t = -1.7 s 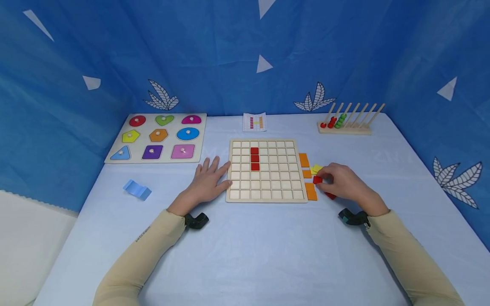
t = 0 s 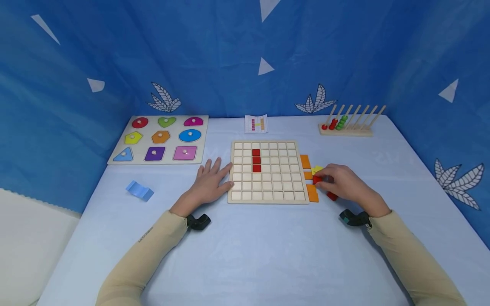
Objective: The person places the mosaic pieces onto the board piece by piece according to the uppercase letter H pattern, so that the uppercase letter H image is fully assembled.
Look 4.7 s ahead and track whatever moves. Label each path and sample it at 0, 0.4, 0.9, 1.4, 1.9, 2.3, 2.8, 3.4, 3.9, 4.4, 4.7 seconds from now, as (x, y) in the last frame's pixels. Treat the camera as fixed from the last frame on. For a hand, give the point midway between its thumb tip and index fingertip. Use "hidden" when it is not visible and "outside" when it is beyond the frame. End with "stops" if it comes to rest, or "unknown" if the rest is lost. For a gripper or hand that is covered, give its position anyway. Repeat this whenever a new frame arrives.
red square tile: (317, 179) (301, 175) (275, 173) (261, 174) (258, 175) stops
right hand: (317, 183) (301, 179) (272, 177) (259, 177) stops

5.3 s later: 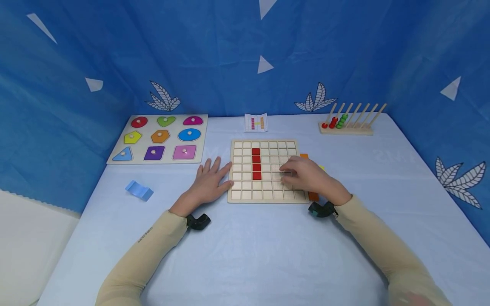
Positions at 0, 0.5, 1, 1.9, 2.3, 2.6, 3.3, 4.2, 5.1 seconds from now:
red square tile: hidden hidden hidden (334, 191) (334, 191) (334, 190) (321, 183) (269, 181) (257, 183)
right hand: (281, 177) (307, 182) (323, 188) (334, 196) (335, 196) (335, 196) (320, 189) (266, 186) (254, 186)

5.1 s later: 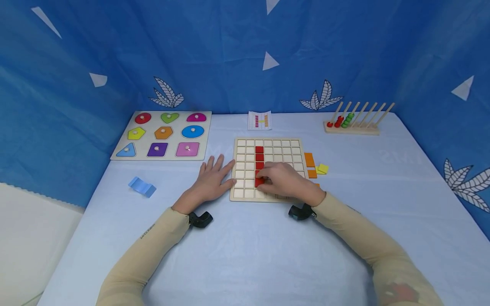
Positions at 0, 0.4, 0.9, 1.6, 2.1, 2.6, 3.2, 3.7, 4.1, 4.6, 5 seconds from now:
right hand: (257, 185) (257, 185) (258, 185) (258, 184) (259, 186) (260, 186) (260, 186) (264, 183) (286, 176) (316, 172) (323, 170)

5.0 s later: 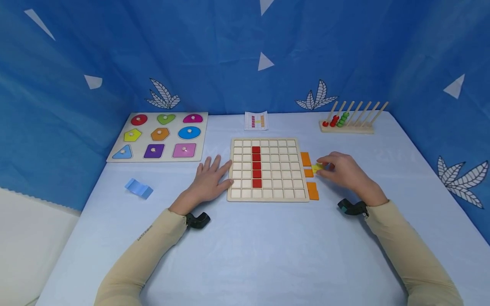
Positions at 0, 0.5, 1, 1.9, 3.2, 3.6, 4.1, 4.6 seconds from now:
yellow square tile: (319, 167) (320, 167) (320, 166) (319, 167) (287, 163) (270, 164) (266, 164) (266, 164)
right hand: (319, 169) (322, 168) (320, 168) (320, 169) (286, 166) (269, 167) (264, 167) (264, 167)

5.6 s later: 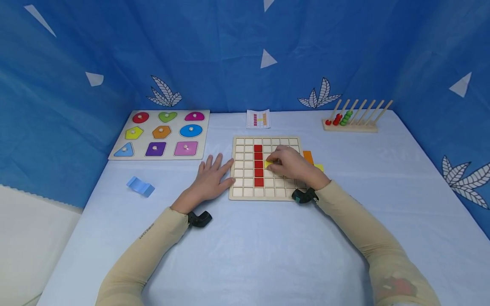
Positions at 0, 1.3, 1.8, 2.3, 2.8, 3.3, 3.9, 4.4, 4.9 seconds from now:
right hand: (267, 166) (269, 165) (273, 164) (297, 162) (314, 165) (319, 167) stops

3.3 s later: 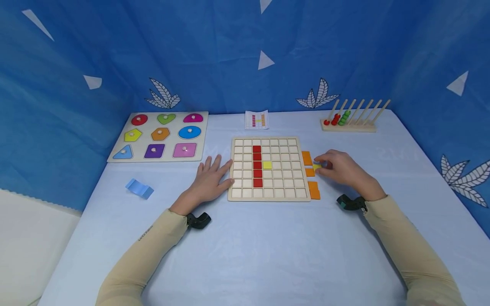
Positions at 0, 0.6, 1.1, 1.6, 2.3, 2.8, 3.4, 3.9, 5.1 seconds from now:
yellow square tile: (316, 167) (317, 168) (317, 168) (317, 168) (318, 168) (318, 166) (294, 164) (277, 164) (276, 164)
right hand: (317, 168) (317, 169) (317, 170) (318, 170) (318, 169) (318, 168) (294, 166) (276, 168) (275, 166)

